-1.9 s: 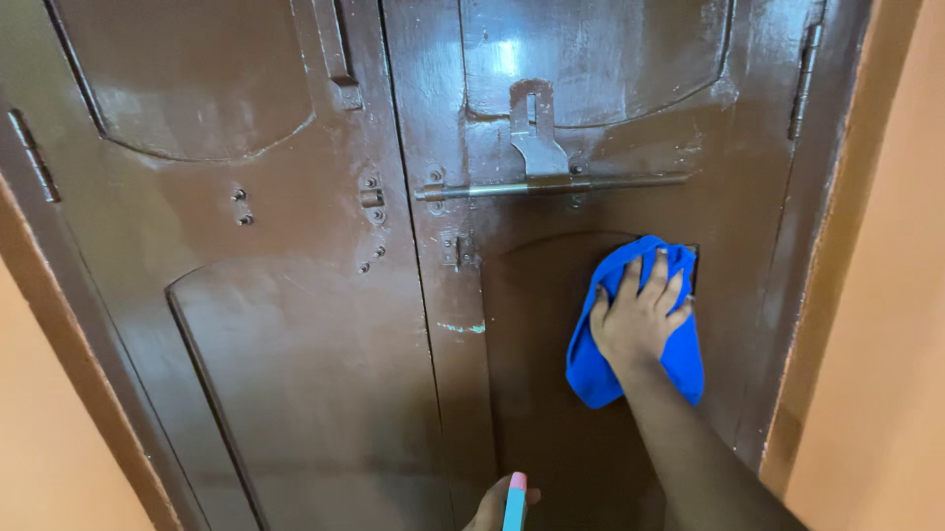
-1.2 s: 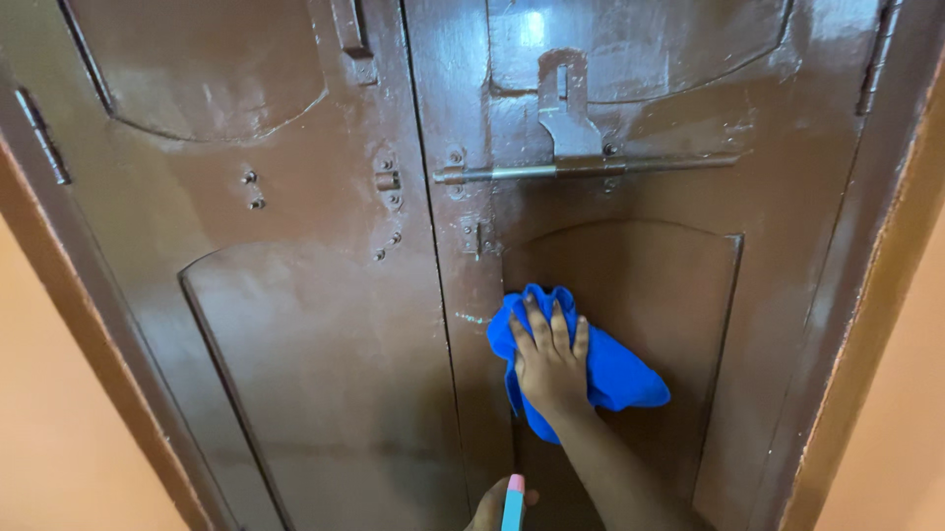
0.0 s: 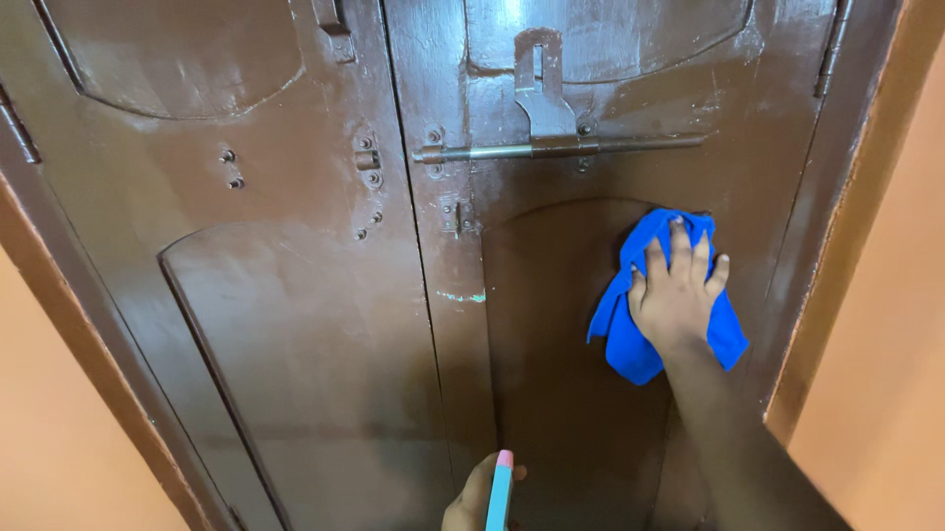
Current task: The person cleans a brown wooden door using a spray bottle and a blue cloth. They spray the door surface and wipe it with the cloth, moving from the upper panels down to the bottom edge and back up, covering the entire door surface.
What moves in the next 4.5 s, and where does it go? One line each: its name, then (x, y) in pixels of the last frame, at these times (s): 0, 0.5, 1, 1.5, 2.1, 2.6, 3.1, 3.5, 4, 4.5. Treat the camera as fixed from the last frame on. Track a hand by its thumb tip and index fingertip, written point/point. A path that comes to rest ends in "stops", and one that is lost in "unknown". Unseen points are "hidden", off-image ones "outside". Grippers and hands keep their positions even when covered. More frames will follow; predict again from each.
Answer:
blue cloth: (666, 295) (654, 306) (610, 283) (602, 288) (598, 289) (597, 291) (557, 306) (605, 301) (673, 313) (600, 298)
white spray bottle with blue and pink head: (498, 504) (477, 490) (466, 525) (411, 420) (390, 378) (393, 358) (400, 361) (399, 368) stops
left hand: (521, 493)/(501, 453) (489, 482)/(480, 444) (474, 485)/(460, 428) (405, 328)/(378, 308) (404, 281)/(322, 273) (418, 256)/(332, 247) (419, 262)/(331, 255) (421, 269)/(333, 259) (418, 270)/(329, 262) (420, 272)/(329, 266)
right hand: (634, 273)/(653, 240) (620, 285)/(642, 254) (575, 256)/(609, 218) (549, 273)/(570, 227) (543, 272)/(562, 225) (542, 277)/(561, 232) (508, 300)/(518, 252) (556, 295)/(560, 248) (639, 293)/(673, 256) (558, 281)/(591, 235)

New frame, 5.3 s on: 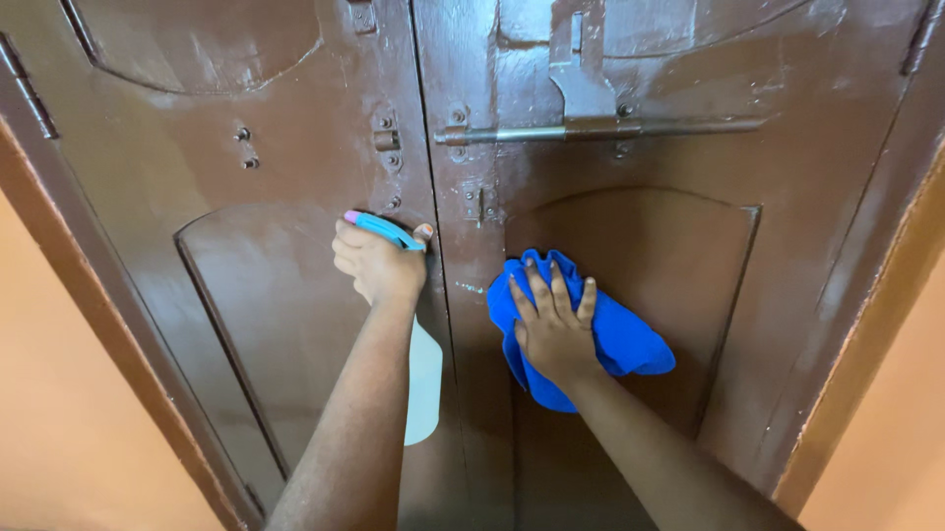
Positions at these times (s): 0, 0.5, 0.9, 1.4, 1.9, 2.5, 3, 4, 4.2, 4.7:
blue cloth: (570, 332) (582, 292) (666, 288) (699, 340) (625, 314) (566, 320) (641, 286) (579, 232) (546, 237) (582, 231)
right hand: (518, 319)/(515, 279) (524, 284)/(518, 239) (624, 264)/(642, 221) (663, 317)/(687, 285) (577, 292)/(598, 253) (513, 315)/(508, 272) (589, 272)/(601, 229) (537, 207)/(550, 158) (494, 212)/(491, 170) (529, 197)/(532, 150)

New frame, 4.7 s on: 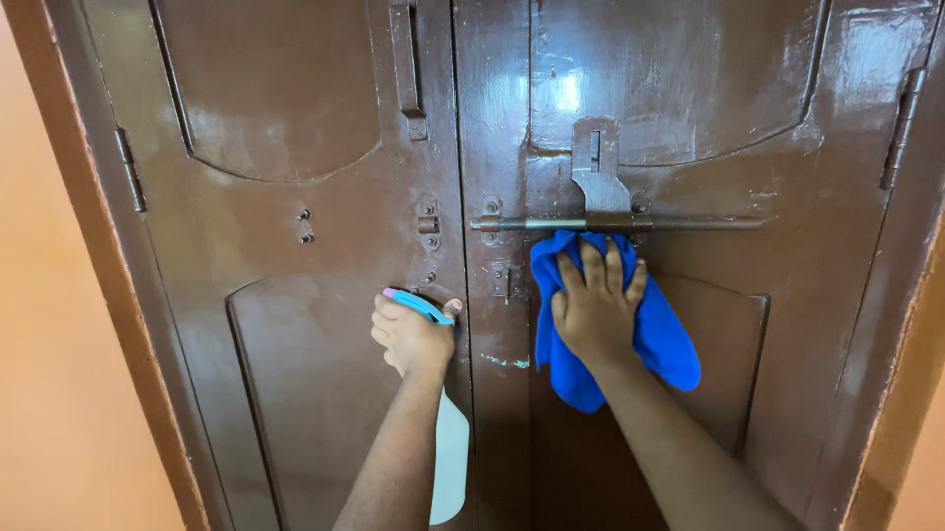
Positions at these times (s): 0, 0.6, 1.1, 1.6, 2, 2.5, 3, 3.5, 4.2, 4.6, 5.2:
blue cloth: (608, 320) (677, 349) (780, 384) (759, 417) (628, 445) outside (640, 498) outside outside outside outside
white spray bottle with blue and pink head: (440, 410) (436, 421) (490, 506) outside outside outside outside outside outside outside outside
left hand: (461, 307)/(374, 298) (444, 331)/(386, 305) (502, 420)/(497, 378) outside/(548, 476) outside/(537, 477) outside/(535, 512) outside outside outside outside outside
right hand: (559, 288)/(562, 248) (630, 330)/(632, 291) (736, 361)/(749, 321) (712, 407)/(706, 371) (567, 433)/(571, 402) outside/(565, 520) (594, 490)/(584, 466) outside/(568, 519) outside outside outside

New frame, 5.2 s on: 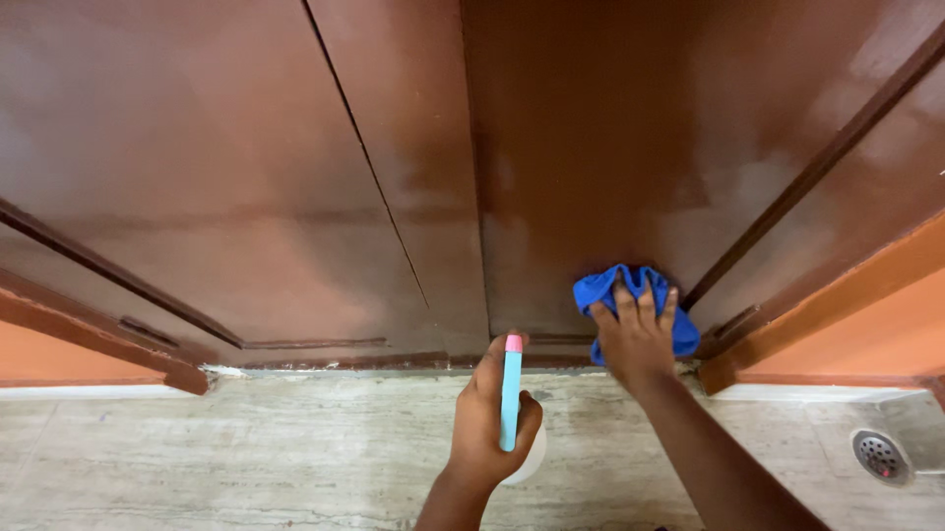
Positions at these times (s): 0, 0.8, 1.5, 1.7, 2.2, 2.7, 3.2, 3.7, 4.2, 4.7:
blue cloth: (636, 311) (664, 299) (664, 289) (652, 285) (601, 281) (582, 278) (618, 308) (573, 303) (595, 328) (616, 339)
white spray bottle with blue and pink head: (511, 420) (513, 428) (500, 417) (498, 413) (462, 389) (373, 375) (353, 385) (361, 396) (350, 400) (347, 399)
left hand: (525, 402)/(508, 335) (524, 404)/(506, 340) (512, 391)/(489, 330) (508, 391)/(489, 329) (472, 362)/(427, 308) (359, 335)/(301, 304) (333, 344)/(276, 309) (353, 360)/(302, 318) (342, 363)/(293, 318) (336, 362)/(278, 321)
right hand: (603, 326)/(590, 292) (635, 305)/(660, 273) (633, 291)/(665, 257) (613, 283)/(637, 244) (561, 290)/(556, 253) (541, 298)/(522, 267) (573, 327)/(551, 307) (526, 314)/(510, 294) (558, 354)/(533, 332) (577, 359)/(560, 338)

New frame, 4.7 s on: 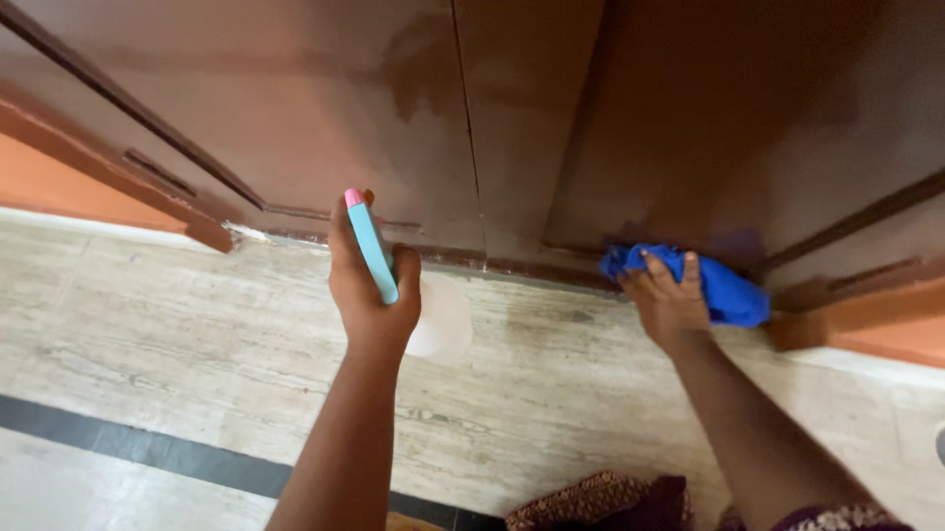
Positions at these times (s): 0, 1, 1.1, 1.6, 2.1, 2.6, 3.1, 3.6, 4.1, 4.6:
blue cloth: (688, 282) (723, 290) (718, 286) (681, 239) (651, 229) (629, 211) (614, 222) (622, 259) (557, 314) (639, 330)
white spray bottle with blue and pink head: (406, 289) (525, 372) (521, 357) (488, 325) (475, 309) (398, 278) (390, 277) (406, 285) (428, 291) (443, 286)
left hand: (398, 251)/(345, 195) (555, 351)/(571, 289) (546, 337)/(551, 269) (500, 299)/(484, 238) (480, 282)/(450, 221) (385, 240)/(324, 197) (376, 243)/(319, 197) (396, 248)/(346, 195) (424, 258)/(378, 200) (444, 256)/(406, 200)
right hand: (639, 296)/(623, 272) (691, 309)/(663, 286) (685, 307)/(658, 281) (652, 233)/(658, 203) (607, 225)/(605, 207) (594, 207)/(589, 194) (573, 233)/(552, 206) (576, 280)/(557, 247) (555, 284)/(542, 258) (643, 303)/(630, 265)

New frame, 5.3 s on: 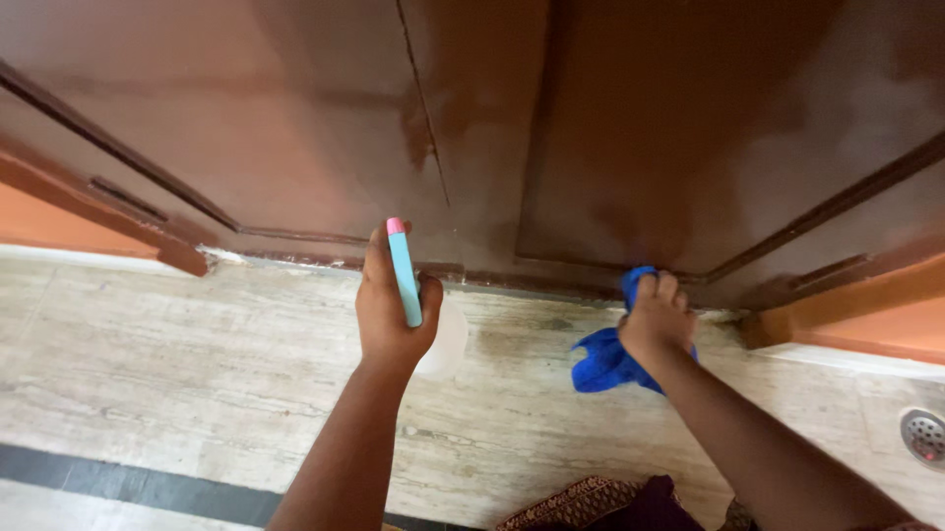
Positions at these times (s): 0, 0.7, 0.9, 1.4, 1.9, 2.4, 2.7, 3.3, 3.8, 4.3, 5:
blue cloth: (625, 344) (570, 334) (558, 337) (532, 332) (532, 318) (637, 324) (668, 301) (721, 295) (757, 275) (830, 269) (625, 319)
white spray bottle with blue and pink head: (421, 310) (422, 307) (424, 307) (421, 311) (424, 312) (429, 319) (437, 316) (444, 323) (450, 326) (452, 326) (455, 333)
left hand: (423, 279)/(385, 222) (428, 278)/(386, 224) (428, 280)/(388, 224) (424, 279)/(388, 223) (432, 282)/(391, 225) (435, 288)/(401, 233) (444, 291)/(415, 232) (450, 296)/(423, 238) (456, 299)/(433, 242) (459, 303)/(437, 243) (462, 309)/(447, 247)
right hand: (625, 320)/(649, 276) (571, 309)/(592, 273) (560, 303)/(590, 272) (533, 301)/(566, 268) (550, 288)/(583, 266) (704, 293)/(725, 288) (743, 263)/(771, 260) (767, 275)/(805, 279) (847, 262)/(866, 267) (871, 236)/(933, 235) (647, 295)/(668, 293)

